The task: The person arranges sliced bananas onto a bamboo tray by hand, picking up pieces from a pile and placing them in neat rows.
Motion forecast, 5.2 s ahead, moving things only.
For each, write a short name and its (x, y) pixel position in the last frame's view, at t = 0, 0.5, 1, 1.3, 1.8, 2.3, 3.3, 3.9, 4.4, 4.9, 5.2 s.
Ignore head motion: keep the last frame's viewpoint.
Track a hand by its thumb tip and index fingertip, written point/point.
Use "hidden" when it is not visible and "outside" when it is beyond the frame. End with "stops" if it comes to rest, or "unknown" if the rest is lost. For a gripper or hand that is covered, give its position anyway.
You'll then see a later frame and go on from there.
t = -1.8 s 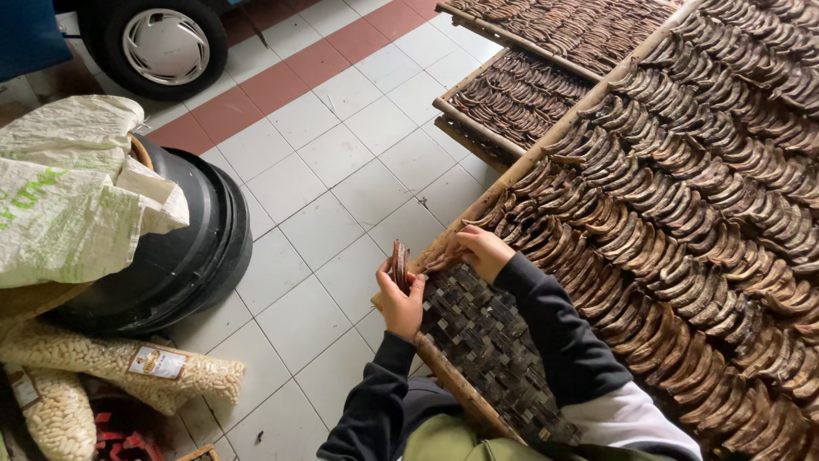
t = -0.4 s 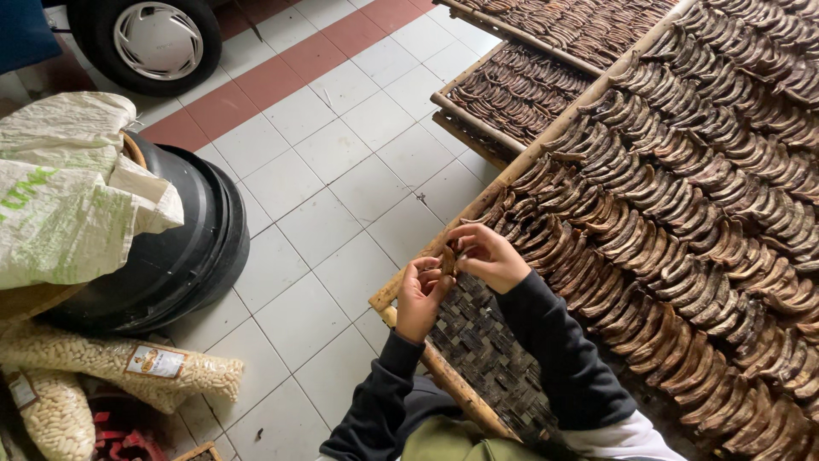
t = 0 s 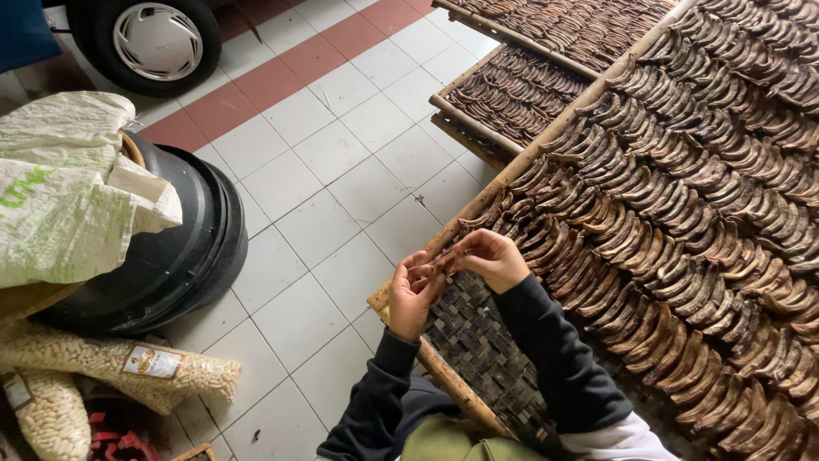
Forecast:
bunch of dried banana slices: (435, 266) (425, 272) (445, 266) (441, 268) (425, 263) (438, 275) (457, 275) (472, 264) stops
left hand: (438, 277)/(425, 258) (443, 292)/(421, 263) (464, 286)/(442, 257) (455, 284)/(436, 256) (436, 273)/(431, 259) (451, 287)/(445, 272) (464, 285)/(464, 265) (473, 291)/(472, 282) (470, 289)/(463, 281) (597, 365)/(597, 348) (632, 399)/(633, 382)
right hand: (461, 259)/(460, 247) (491, 255)/(478, 250) (483, 245)/(474, 242) (483, 248)/(473, 241) (457, 255)/(459, 237) (479, 274)/(478, 269) (467, 272)/(465, 257) (487, 255)/(490, 247) (636, 292)/(645, 289) outside outside

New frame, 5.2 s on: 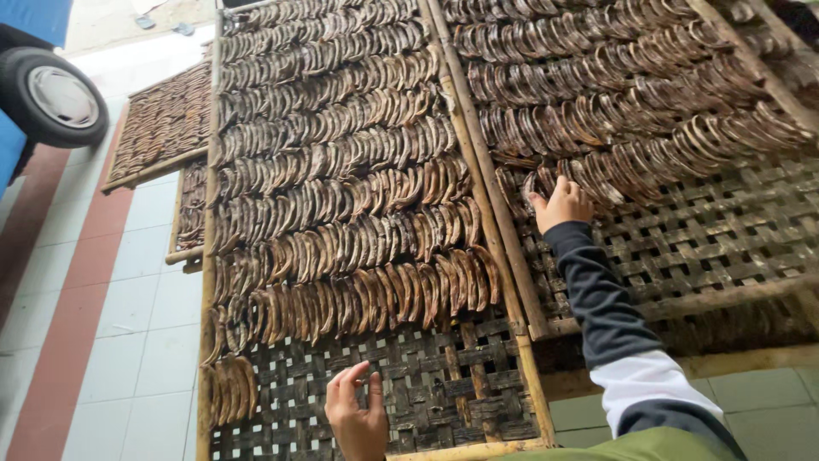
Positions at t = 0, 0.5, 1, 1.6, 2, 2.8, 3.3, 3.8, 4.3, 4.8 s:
bunch of dried banana slices: (545, 183) (516, 174) (522, 183) (298, 404) outside (265, 460) (234, 428) (232, 422) (210, 439) (234, 432)
left hand: (374, 375)/(362, 365) (350, 393)/(341, 384) (352, 406)/(345, 399) (329, 413)/(320, 377) (291, 460)/(317, 430) (254, 440)/(268, 435) (256, 415)/(241, 421) (252, 409)/(227, 419) (230, 426)/(218, 421) (241, 430)/(237, 419)
right hand: (532, 195)/(562, 178) (497, 200)/(523, 180) (511, 194)/(535, 179) (339, 419)/(313, 391) (300, 411)/(288, 416) (262, 429)/(253, 429) (277, 380)/(265, 379) (265, 359)/(253, 358) (251, 412)/(251, 405) (255, 409)/(249, 396)

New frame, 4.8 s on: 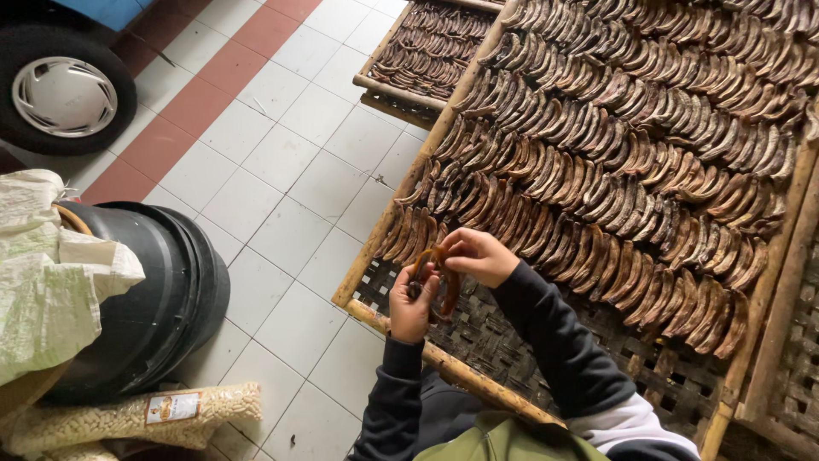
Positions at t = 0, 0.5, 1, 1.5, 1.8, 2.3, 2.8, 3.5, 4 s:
bunch of dried banana slices: (426, 275) (424, 279) (415, 281) (432, 279) (436, 286) (439, 285) (439, 290) (441, 276) (422, 279)
left hand: (436, 277)/(431, 266) (444, 289)/(431, 274) (428, 284)/(412, 273) (445, 291)/(435, 274) (442, 295)/(436, 275) (445, 292)/(442, 278) (426, 284)/(417, 259) (443, 278)/(436, 273) (432, 271)/(428, 262)
right hand: (446, 268)/(444, 254) (457, 240)/(459, 221) (456, 237)/(461, 231) (447, 255)/(447, 248) (458, 263)/(460, 255) (462, 248)/(463, 237) (452, 313)/(447, 277) (473, 279)/(472, 269) (468, 278)/(473, 271)

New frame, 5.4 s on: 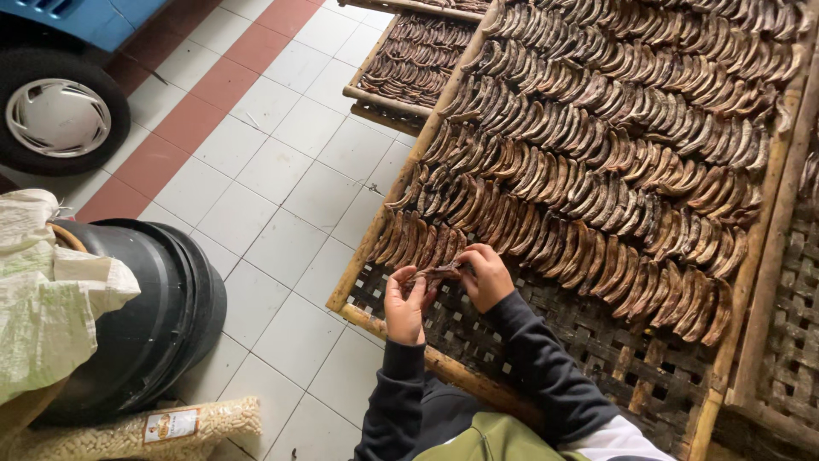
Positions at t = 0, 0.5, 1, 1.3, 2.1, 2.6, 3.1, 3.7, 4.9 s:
bunch of dried banana slices: (433, 273) (460, 265) (463, 262) (464, 260) (468, 256) (468, 256) (468, 256) (468, 256) hidden
bunch of reddish-brown banana slices: hidden hidden hidden hidden outside outside outside (538, 332) (456, 294)
left hand: (422, 279)/(413, 270) (465, 263)/(445, 243) (448, 272)/(452, 263) (449, 270)/(450, 263) (475, 299)/(467, 286) (529, 336)/(520, 325) (584, 341)/(576, 324) (537, 328)/(536, 301) (461, 303)/(449, 296)
right hand: (459, 273)/(461, 258) (473, 275)/(477, 263) (470, 262)/(477, 255) (474, 260)/(479, 254) outside outside outside (610, 355)/(603, 331) (488, 250)/(487, 248)

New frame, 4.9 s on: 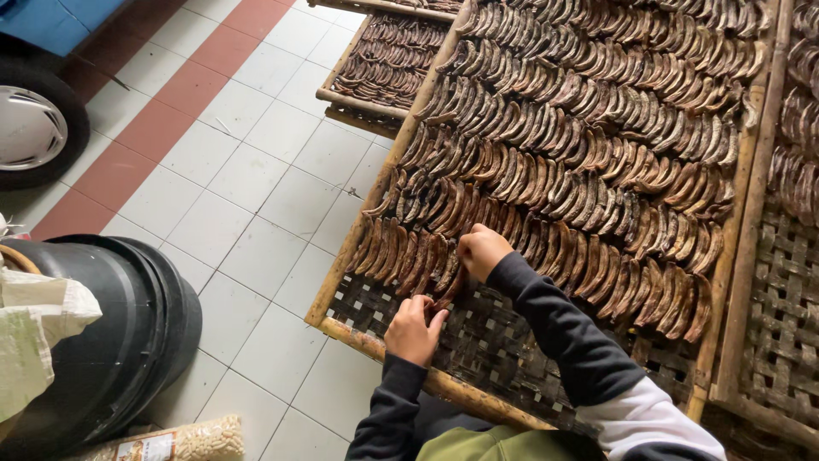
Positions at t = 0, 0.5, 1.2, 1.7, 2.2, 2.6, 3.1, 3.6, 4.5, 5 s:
bunch of reddish-brown banana slices: (435, 300) (425, 314) (462, 308) (465, 297) (463, 282) stops
bunch of dried banana slices: outside outside outside outside outside outside outside outside (681, 321) (446, 318)
left hand: (440, 309)/(428, 303) (411, 290)/(417, 282) (443, 325)/(445, 311) (457, 329)/(453, 317) (467, 317)/(449, 304) (471, 316)/(450, 300) (777, 290)/(802, 273) outside (666, 287)/(655, 279) (464, 315)/(447, 304)
right hand: (466, 255)/(465, 253) (456, 267)/(459, 257) (483, 274)/(476, 268) (479, 270)/(480, 263) (521, 243)/(523, 234) outside (798, 257)/outside (788, 258)/(801, 249) (694, 317)/(686, 294) (501, 293)/(502, 277)

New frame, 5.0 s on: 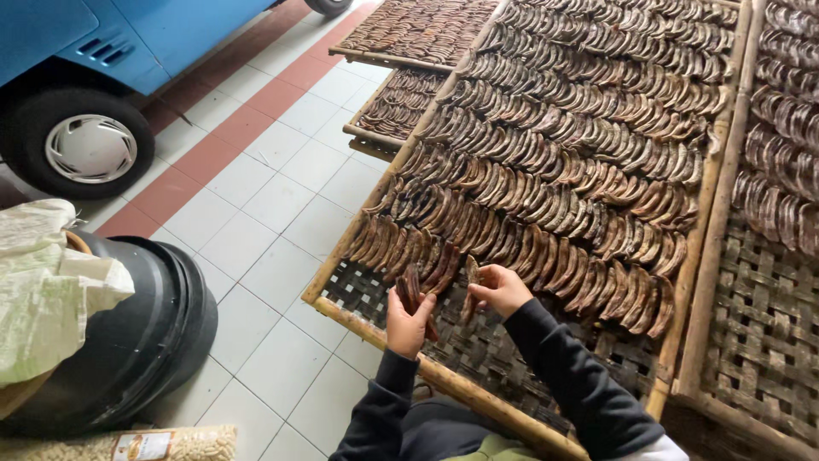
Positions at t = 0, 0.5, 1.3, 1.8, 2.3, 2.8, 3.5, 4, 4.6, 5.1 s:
bunch of dried banana slices: (412, 295) (398, 275) (445, 294) (449, 283) (445, 300) (464, 284) (477, 274) stops
left hand: (428, 294)/(417, 286) (417, 286)/(405, 271) (442, 297)/(452, 303) (450, 310)/(439, 298) (441, 297)/(420, 258) (484, 267)/(486, 251) (482, 250)/(483, 248) (580, 309)/(586, 302) (675, 324)/(677, 315) (683, 318)/(687, 308)
right hand: (471, 287)/(474, 275) (452, 282)/(467, 258) (473, 273)/(474, 273) (471, 271)/(464, 259) (454, 324)/(456, 302) (475, 296)/(492, 290) (634, 275)/(643, 281) outside outside outside

